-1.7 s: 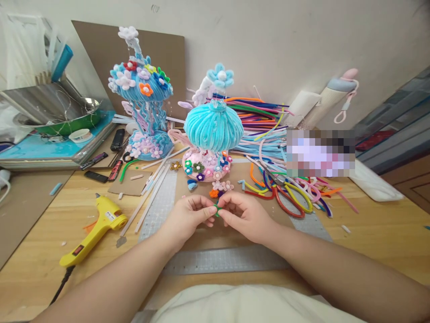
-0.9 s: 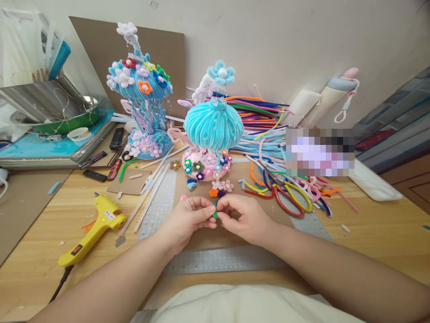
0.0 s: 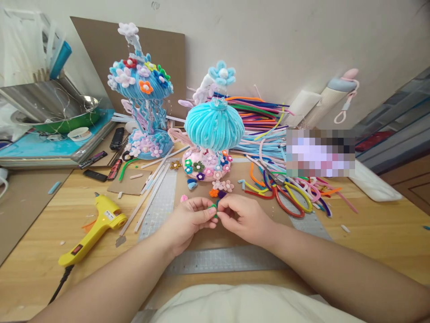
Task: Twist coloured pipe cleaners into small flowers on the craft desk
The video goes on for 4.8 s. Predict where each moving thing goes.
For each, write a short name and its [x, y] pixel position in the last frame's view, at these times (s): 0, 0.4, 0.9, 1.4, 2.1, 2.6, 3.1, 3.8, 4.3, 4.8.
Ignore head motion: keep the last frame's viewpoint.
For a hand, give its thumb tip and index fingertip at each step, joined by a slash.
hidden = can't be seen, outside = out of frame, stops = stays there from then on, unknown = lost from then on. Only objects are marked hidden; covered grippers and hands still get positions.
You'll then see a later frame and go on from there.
left hand: [220, 210]/[215, 209] [221, 211]/[216, 215] [222, 210]/[219, 212] [218, 207]/[213, 204] [219, 211]/[215, 209] [224, 210]/[217, 209] [221, 207]/[216, 206] [217, 206]/[217, 204] [219, 212]/[216, 214] [219, 214]/[216, 219]

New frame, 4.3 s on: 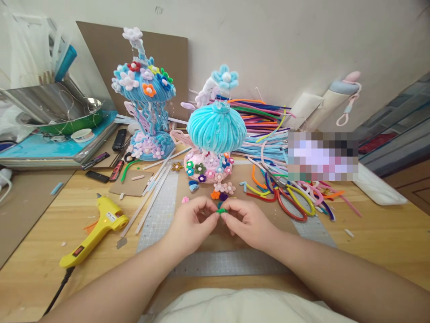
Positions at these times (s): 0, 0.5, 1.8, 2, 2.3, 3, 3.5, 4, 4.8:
right hand: [222, 215]/[223, 222] [222, 216]/[225, 221] [222, 216]/[226, 224] [220, 215]/[224, 220] [222, 208]/[222, 212] [222, 216]/[225, 220] [221, 213]/[224, 219] [226, 220]/[233, 229] [222, 212]/[222, 218]

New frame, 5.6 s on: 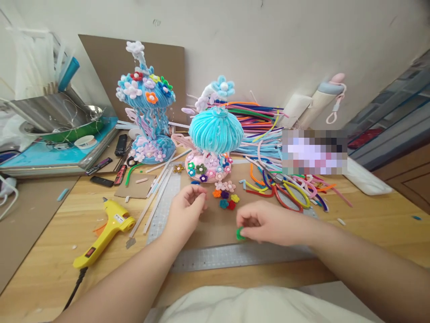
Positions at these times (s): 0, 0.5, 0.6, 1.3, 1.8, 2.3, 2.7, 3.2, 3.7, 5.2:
green pipe cleaner flower: [239, 234] [264, 249] [264, 249] [262, 249] [262, 247] [219, 207] [215, 196] [217, 204] [216, 207] [218, 203]
left hand: [206, 194]/[206, 193] [213, 202]/[213, 202] [214, 202]/[214, 202] [216, 204]/[217, 203] [218, 204]/[218, 203] [219, 200]/[220, 212] [213, 200]/[215, 203] [214, 208]/[214, 214] [214, 209]/[215, 217] [220, 203]/[216, 207]
right hand: [243, 234]/[245, 235] [269, 249]/[268, 249] [269, 250]/[266, 249] [269, 248]/[267, 247] [268, 250]/[267, 246] [222, 206]/[224, 208] [217, 200]/[219, 204] [222, 208]/[224, 214] [222, 209]/[227, 216] [223, 196]/[222, 210]

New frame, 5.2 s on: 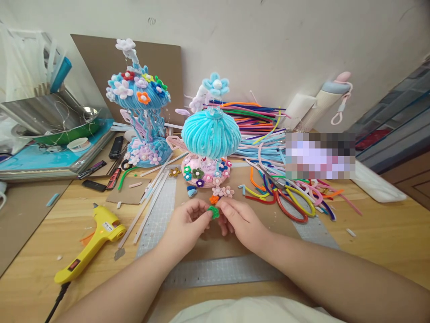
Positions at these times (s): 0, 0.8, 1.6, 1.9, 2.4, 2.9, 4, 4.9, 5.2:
right hand: [220, 205]/[219, 220] [219, 217]/[220, 226] [216, 216]/[218, 227] [216, 215]/[218, 224] [217, 210]/[218, 219] [216, 215]/[216, 223] [217, 211]/[216, 221] [217, 218]/[221, 230] [218, 208]/[218, 220]

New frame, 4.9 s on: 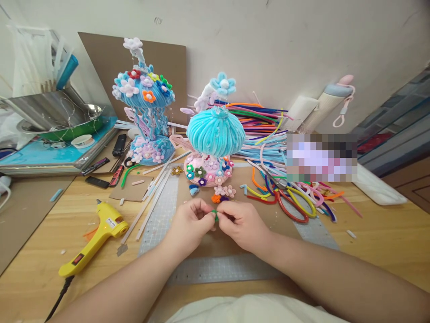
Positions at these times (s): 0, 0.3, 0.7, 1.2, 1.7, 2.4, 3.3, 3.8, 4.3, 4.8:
green pipe cleaner flower: [216, 216] [213, 205] [217, 206] [208, 202] [212, 204] stops
pink pipe cleaner flower: hidden hidden hidden hidden [182, 201] [215, 210] [216, 213] [218, 209] [215, 218] [217, 221]
left hand: [217, 217]/[213, 216] [216, 207]/[210, 209] [215, 205]/[213, 209] [205, 201]/[208, 202] [180, 191]/[176, 191] [218, 216]/[213, 215] [220, 224]/[216, 227] [224, 211]/[218, 212] [219, 217]/[221, 220] [219, 223]/[221, 225]
right hand: [220, 216]/[223, 228] [221, 206]/[221, 218] [219, 210]/[222, 219] [238, 182]/[238, 190] [236, 182]/[236, 188] [219, 210]/[218, 215] [218, 213]/[219, 222] [223, 210]/[223, 215] [220, 224]/[222, 227] [226, 219]/[228, 221]

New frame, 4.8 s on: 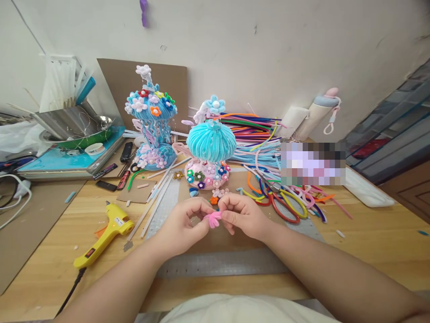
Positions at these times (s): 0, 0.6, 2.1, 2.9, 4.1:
pink pipe cleaner flower: [214, 219] [210, 217] [215, 210] [214, 218] [212, 241]
left hand: [214, 219]/[216, 221] [214, 214]/[213, 217] [212, 211]/[214, 216] [215, 210]/[209, 209] [212, 228]/[210, 230]
right hand: [220, 215]/[223, 218] [219, 222]/[215, 220] [217, 208]/[213, 210] [216, 213]/[215, 220] [218, 241]/[215, 244]

